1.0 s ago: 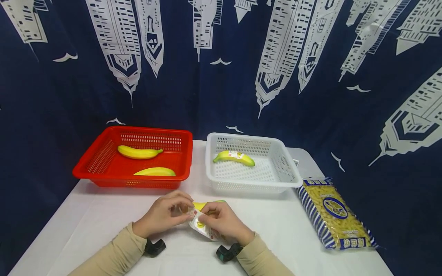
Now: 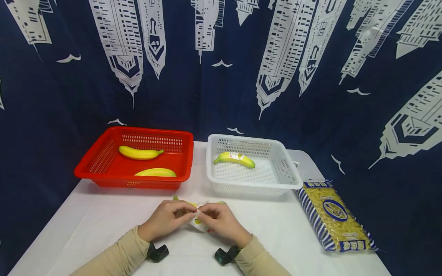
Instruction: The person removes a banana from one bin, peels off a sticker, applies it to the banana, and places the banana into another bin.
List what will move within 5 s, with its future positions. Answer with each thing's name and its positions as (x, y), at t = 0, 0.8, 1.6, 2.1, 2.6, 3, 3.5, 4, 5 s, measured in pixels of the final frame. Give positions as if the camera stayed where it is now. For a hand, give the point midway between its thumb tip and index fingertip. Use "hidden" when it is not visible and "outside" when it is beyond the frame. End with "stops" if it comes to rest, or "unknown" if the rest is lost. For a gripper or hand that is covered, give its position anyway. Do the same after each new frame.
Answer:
white sticker backing strip: (200, 220) (200, 219) (199, 214) (200, 212) stops
banana label sticker: (197, 208) (195, 205) (194, 200) (192, 199) (189, 200) (189, 199) (190, 199) (191, 200) (184, 198)
left hand: (200, 214) (197, 210) (195, 207) (193, 205) (190, 203) (190, 204) (190, 205) (191, 205) (183, 198)
right hand: (201, 216) (202, 214) (206, 212) (208, 209) stops

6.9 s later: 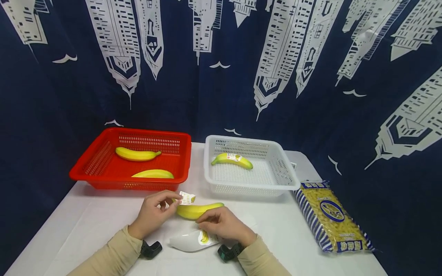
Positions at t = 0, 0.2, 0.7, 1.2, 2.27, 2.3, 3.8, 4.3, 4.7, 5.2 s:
banana label sticker: (186, 199) (193, 201) (201, 207) (198, 208) (199, 209) (199, 209) (198, 210) (198, 211) stops
left hand: (184, 202) (189, 206) (194, 212) (193, 211) (196, 210) (197, 210) (198, 209) (197, 210) (196, 206) (199, 212)
right hand: (203, 224) (210, 210) (213, 202) (210, 205) (210, 208) (210, 208) (206, 209) stops

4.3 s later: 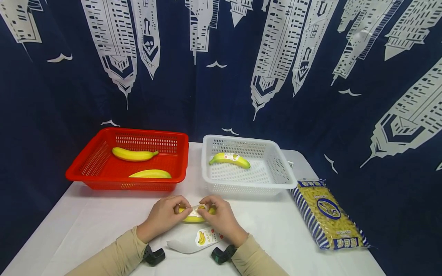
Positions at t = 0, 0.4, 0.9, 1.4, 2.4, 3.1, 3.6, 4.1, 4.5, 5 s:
yellow banana: (195, 215) (194, 215) (195, 217) (196, 217) (195, 217) (195, 217) (195, 215) (195, 215) (201, 215) (213, 215)
banana label sticker: (196, 211) (195, 210) (196, 213) (198, 212) (198, 212) (197, 213) (195, 212) (197, 213) (203, 213) (216, 212)
left hand: (195, 210) (194, 206) (197, 212) (198, 211) (198, 211) (197, 212) (197, 212) (195, 211) (198, 209) (213, 181)
right hand: (204, 208) (205, 205) (203, 206) (205, 202) (201, 212) (204, 212) (203, 210) (210, 210) (221, 212) (232, 212)

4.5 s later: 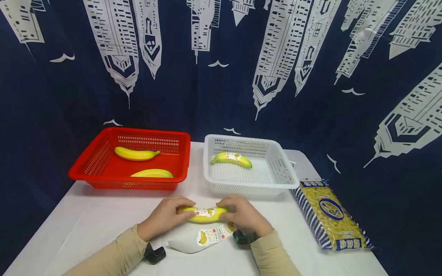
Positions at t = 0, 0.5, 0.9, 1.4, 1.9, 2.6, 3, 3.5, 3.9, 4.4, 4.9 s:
yellow banana: (202, 215) (214, 215) (217, 214) (227, 211) (239, 194) (230, 167) stops
banana label sticker: (204, 212) (217, 212) (221, 212) (230, 208) (243, 192) (230, 165) stops
left hand: (199, 209) (215, 181) (214, 178) (214, 178) (214, 178) (214, 178) (214, 178) (214, 179) (214, 178) (214, 179) (213, 174)
right hand: (223, 212) (234, 212) (237, 213) (247, 209) (260, 193) (247, 164) (248, 166) (248, 168) (248, 172) (247, 166) (239, 153)

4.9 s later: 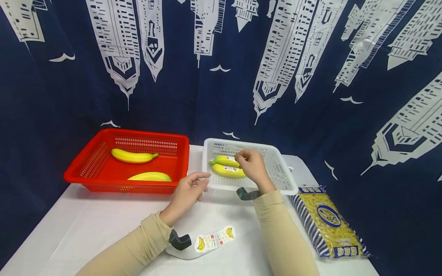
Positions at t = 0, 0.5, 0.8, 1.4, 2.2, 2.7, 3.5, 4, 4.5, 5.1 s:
yellow banana: (133, 157) (133, 157) (133, 157) (133, 157) (140, 156) (141, 159) (141, 161) (142, 160) (152, 146) (167, 162)
left hand: (213, 178) (172, 145) (146, 123) (128, 125) (131, 154) (133, 161) (136, 165) (137, 164) (148, 149) (176, 174)
right hand: (239, 157) (208, 170) (186, 184) (185, 186) (186, 185) (186, 185) (186, 185) (185, 186) (184, 186) (191, 188)

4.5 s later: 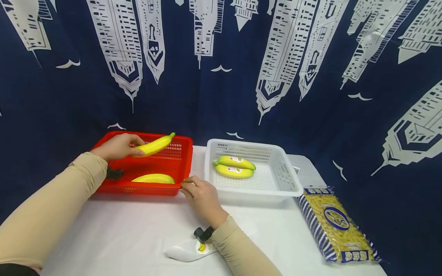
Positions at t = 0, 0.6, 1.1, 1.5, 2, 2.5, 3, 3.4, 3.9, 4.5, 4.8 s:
white sticker backing strip: (200, 248) (200, 248) (200, 248) (200, 248) (200, 248) (200, 248) (200, 248) (200, 248) (200, 248) (202, 238) (201, 225)
yellow banana: (152, 147) (158, 166) (175, 198) (183, 205) (195, 219) (194, 224) (194, 224) (192, 224) (192, 223) stops
left hand: (150, 151) (176, 175) (190, 205) (174, 186) (181, 203) (181, 207) (180, 212) (180, 211) (188, 247) (192, 241) (191, 223)
right hand: (185, 187) (191, 189) (208, 209) (214, 210) (224, 217) (222, 221) (221, 219) (220, 219) (222, 217) (221, 218) (219, 220)

